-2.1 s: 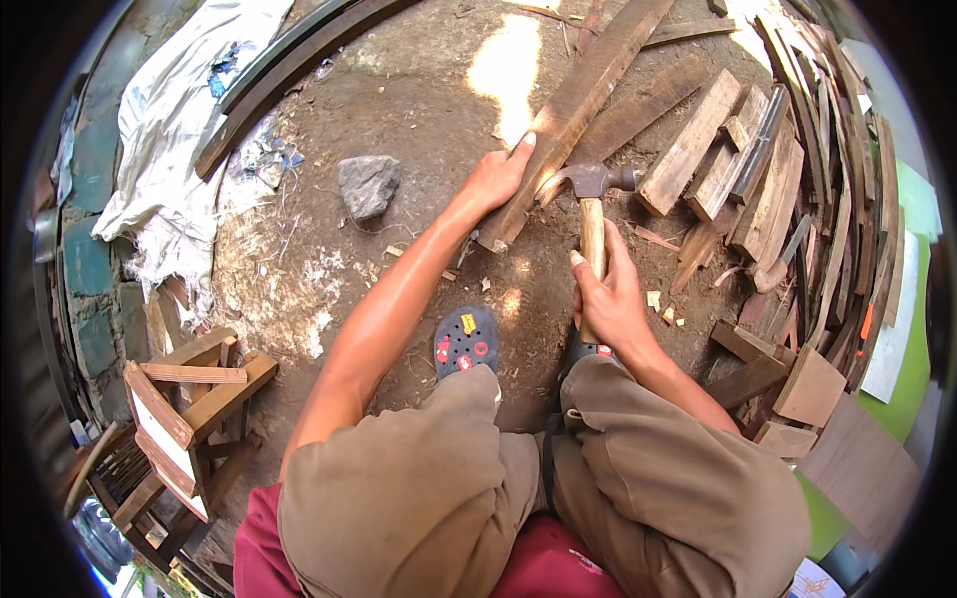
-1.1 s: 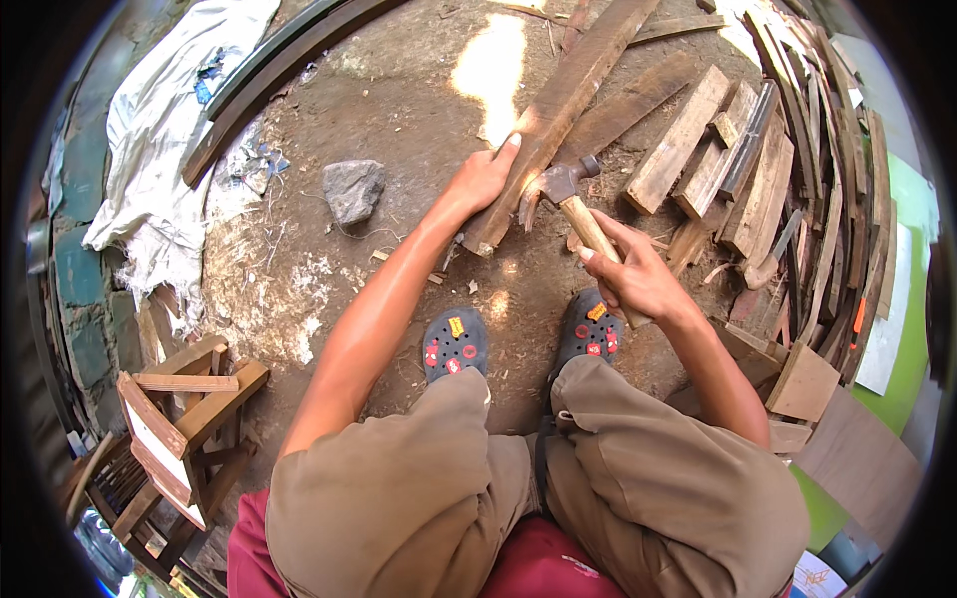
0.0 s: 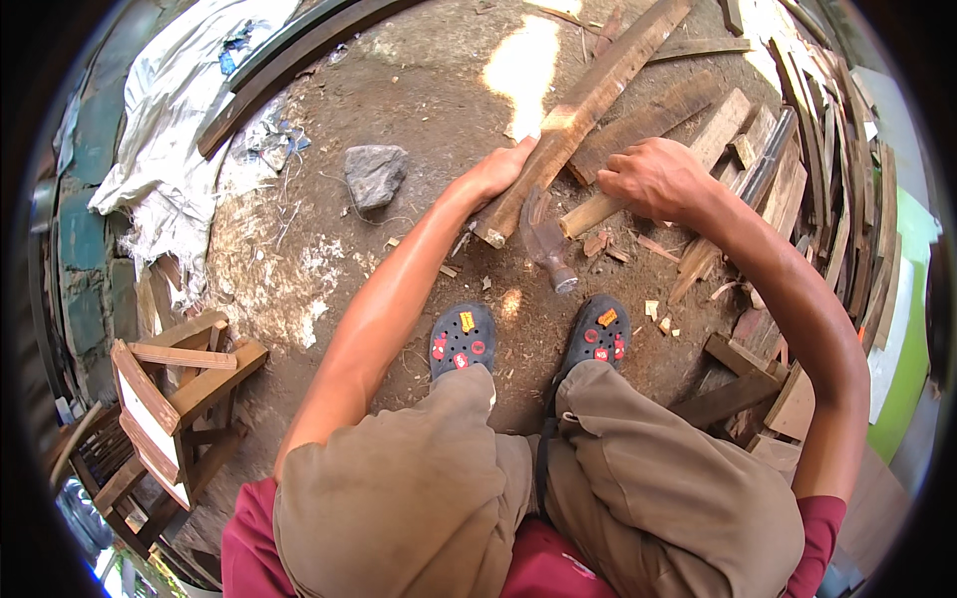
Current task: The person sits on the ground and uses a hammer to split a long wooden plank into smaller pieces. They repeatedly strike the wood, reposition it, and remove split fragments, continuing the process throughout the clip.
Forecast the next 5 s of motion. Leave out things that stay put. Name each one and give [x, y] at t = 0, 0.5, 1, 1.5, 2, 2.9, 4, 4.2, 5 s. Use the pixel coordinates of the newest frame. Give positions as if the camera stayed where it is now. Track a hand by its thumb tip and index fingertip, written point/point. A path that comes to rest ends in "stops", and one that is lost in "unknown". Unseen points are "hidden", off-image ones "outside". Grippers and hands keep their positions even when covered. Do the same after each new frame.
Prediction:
claw hammer with wooden handle: [583, 217] [613, 130] [622, 220] [598, 244] [604, 217] [592, 226] [596, 217] [589, 198] [611, 213]
left hand: [532, 137]/[535, 161] [529, 138]/[532, 167] [533, 137]/[537, 160] [532, 137]/[538, 152] [525, 135]/[539, 151] [536, 135]/[534, 166] [532, 133]/[528, 169] [530, 136]/[526, 173] [538, 142]/[522, 177]
right hand: [615, 185]/[619, 179] [654, 96]/[663, 99] [635, 240]/[675, 213] [609, 256]/[605, 233] [594, 169]/[593, 166] [614, 121]/[620, 174] [573, 146]/[581, 185] [563, 127]/[573, 166] [614, 157]/[631, 190]

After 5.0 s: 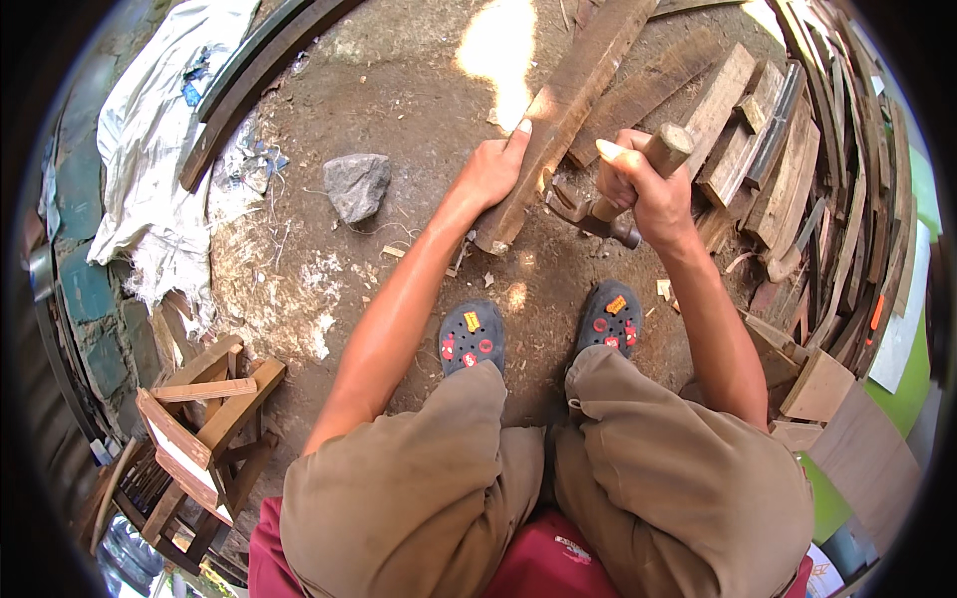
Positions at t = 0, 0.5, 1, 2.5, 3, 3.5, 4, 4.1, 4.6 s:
claw hammer with wooden handle: [609, 206] [593, 211] [587, 195] [602, 206] [566, 194] [568, 181] [645, 130] [650, 149] [662, 165]
long reddish-brown wooden plank: [570, 96] [572, 86] [567, 84] [571, 89] [552, 83] [547, 84] [548, 85] [540, 84] [532, 43]
left hand: [526, 124]/[515, 159] [523, 119]/[513, 154] [518, 118]/[510, 154] [525, 119]/[516, 158] [507, 119]/[536, 135] [507, 116]/[539, 133] [495, 124]/[508, 143] [478, 122]/[490, 134] [583, 233]/[578, 202]
right hand: [607, 144]/[630, 178] [605, 137]/[613, 174] [558, 122]/[587, 151] [560, 223]/[599, 223] [511, 267]/[531, 208] [512, 143]/[544, 169] [715, 72]/[728, 109] [715, 92]/[727, 127] [728, 117]/[736, 152]

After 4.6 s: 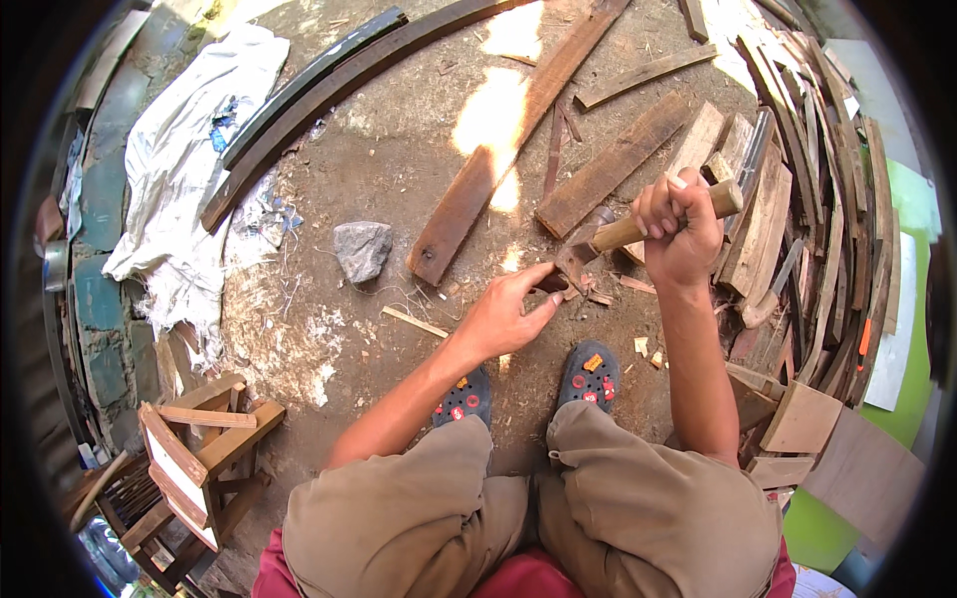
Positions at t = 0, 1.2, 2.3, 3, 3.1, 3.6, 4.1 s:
claw hammer with wooden handle: [619, 233] [613, 249] [627, 137] [642, 175] [641, 169] [612, 229] [578, 316]
long reddish-brown wooden plank: [510, 135] [561, 99] [578, 114] [578, 127] [579, 124] [574, 127] [540, 169]
left hand: [558, 298]/[554, 271] [500, 227]/[471, 196] [507, 258]/[497, 196] [527, 256]/[495, 227] [521, 253]/[493, 225] [491, 209]/[484, 229] [536, 283]/[536, 248]
right hand: [675, 183]/[684, 214] [666, 172]/[655, 203] [705, 84]/[686, 105] [692, 162]/[688, 186] [684, 168]/[691, 194] [609, 257]/[627, 268] [597, 352]/[621, 348]

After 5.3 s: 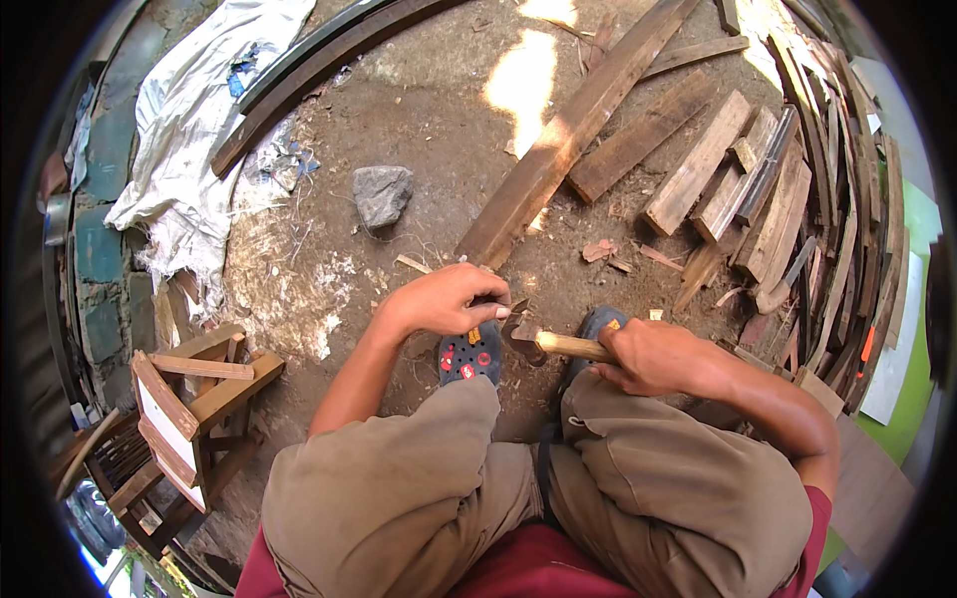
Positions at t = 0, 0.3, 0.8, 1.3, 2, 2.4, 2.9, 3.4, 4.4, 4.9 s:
claw hammer with wooden handle: [565, 344] [564, 342] [554, 283] [562, 266] [627, 272] [601, 281] [588, 249] [559, 271] [572, 268] [647, 246]
left hand: [506, 313]/[497, 307] [463, 202]/[450, 215] [508, 199]/[483, 204] [505, 199]/[487, 210] [510, 197]/[488, 205] [507, 200]/[488, 209] [511, 200]/[489, 203] [507, 200]/[487, 204] [523, 205]/[499, 210] [497, 199]/[482, 203]
right hand: [598, 372]/[623, 355] [588, 365]/[614, 359] [576, 279]/[621, 281] [597, 279]/[611, 274] [610, 274]/[634, 249] [587, 259]/[590, 252] [580, 267]/[605, 219] [550, 297]/[577, 240] [563, 299]/[563, 284] [654, 279]/[646, 265]

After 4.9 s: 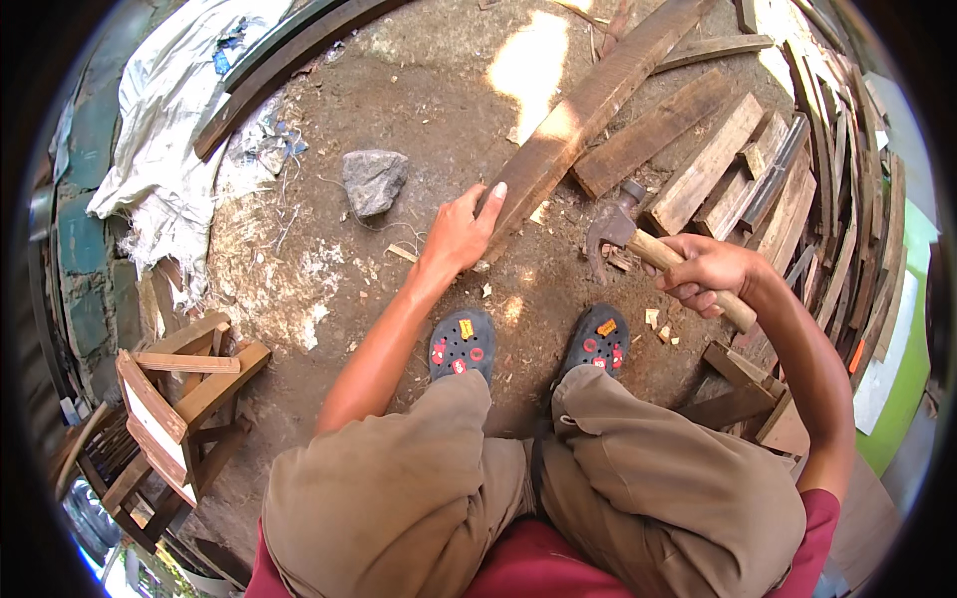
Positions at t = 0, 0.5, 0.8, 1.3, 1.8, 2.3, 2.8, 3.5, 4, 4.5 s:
claw hammer with wooden handle: [655, 253] [621, 313] [588, 293] [539, 291] [546, 290] [637, 274] [519, 297] [546, 296] [562, 302] [554, 293]
long reddish-brown wooden plank: [580, 111] [573, 125] [573, 125] [575, 126] [569, 125] [565, 126] [557, 136] [555, 138] [555, 138] [524, 124]
left hand: [502, 190]/[484, 190] [537, 329]/[541, 313] [470, 242]/[463, 263] [496, 191]/[484, 190] [498, 180]/[488, 192] [462, 206]/[457, 204] [449, 224]/[449, 217] [439, 232]/[444, 234] [444, 254]/[441, 244] [418, 233]/[405, 227]
right hand: [660, 287]/[653, 271] [623, 348]/[618, 333] [565, 313]/[569, 300] [507, 299]/[518, 292] [533, 321]/[536, 306] [633, 304]/[627, 284] [496, 311]/[502, 292] [525, 313]/[530, 302] [543, 314]/[549, 310] [534, 307]/[540, 301]

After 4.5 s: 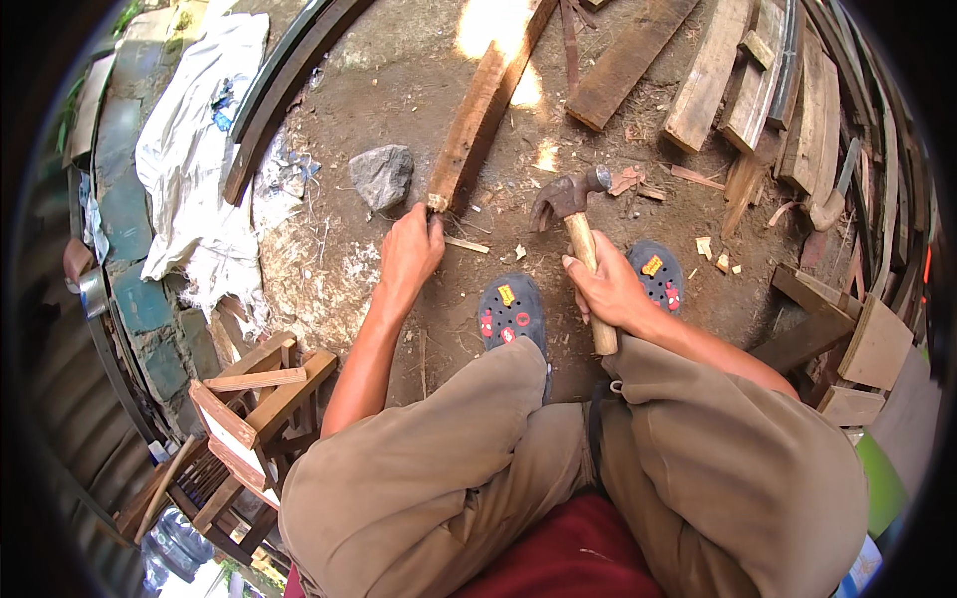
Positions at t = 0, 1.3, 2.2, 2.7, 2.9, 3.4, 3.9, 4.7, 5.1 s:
long reddish-brown wooden plank: [493, 82] [499, 68] [525, 27] [528, 11] outside outside outside stops
long dark brown wooden beam: [293, 72] [293, 72] [293, 72] [293, 72] [293, 72] [293, 72] [345, 5] [384, 1] [467, 13]
left hand: [435, 218]/[423, 215] [465, 211]/[433, 211] [484, 155]/[444, 149] [466, 153]/[439, 162] [465, 153]/[443, 165] [482, 166]/[457, 161] [307, 125]/[272, 128] [324, 140]/[287, 145] [418, 240]/[370, 247]
right hand: [564, 259]/[572, 253] [562, 250]/[569, 250] [565, 242]/[577, 240] [577, 246]/[587, 242] [575, 245]/[589, 242] [593, 259]/[622, 254] [601, 224]/[613, 207] [587, 235]/[594, 213] [421, 137]/[450, 143]

